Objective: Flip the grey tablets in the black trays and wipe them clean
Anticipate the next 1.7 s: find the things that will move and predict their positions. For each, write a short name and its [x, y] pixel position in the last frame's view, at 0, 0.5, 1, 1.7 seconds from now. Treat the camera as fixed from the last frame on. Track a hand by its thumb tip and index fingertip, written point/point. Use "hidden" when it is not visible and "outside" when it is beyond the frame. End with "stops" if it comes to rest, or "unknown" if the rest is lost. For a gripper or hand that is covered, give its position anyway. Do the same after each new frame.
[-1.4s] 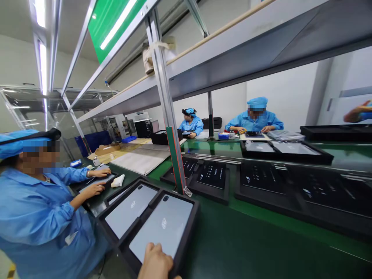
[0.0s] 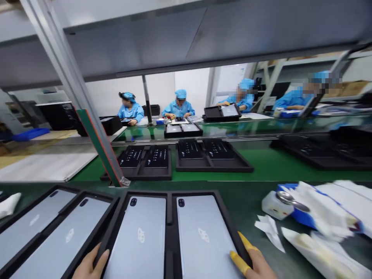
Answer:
black two-slot tray: [171, 236] [189, 231] stops
grey tablet: [140, 236] [145, 232] [151, 225] [162, 212]
grey tablet: [204, 236] [210, 234] [212, 229] [234, 211]
left hand: [105, 248]/[101, 244] [127, 228]/[122, 233] unknown

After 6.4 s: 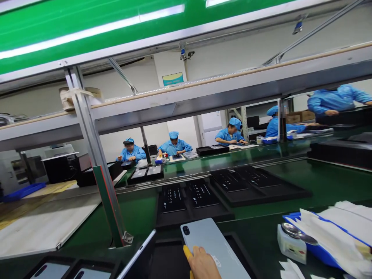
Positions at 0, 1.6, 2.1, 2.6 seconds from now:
grey tablet: hidden [167, 273] [154, 271] [148, 270]
grey tablet: [212, 253] [223, 255] stops
right hand: [195, 273]/[192, 263] [180, 254]/[190, 225] [195, 248]/[192, 211] [233, 266]/[221, 251]

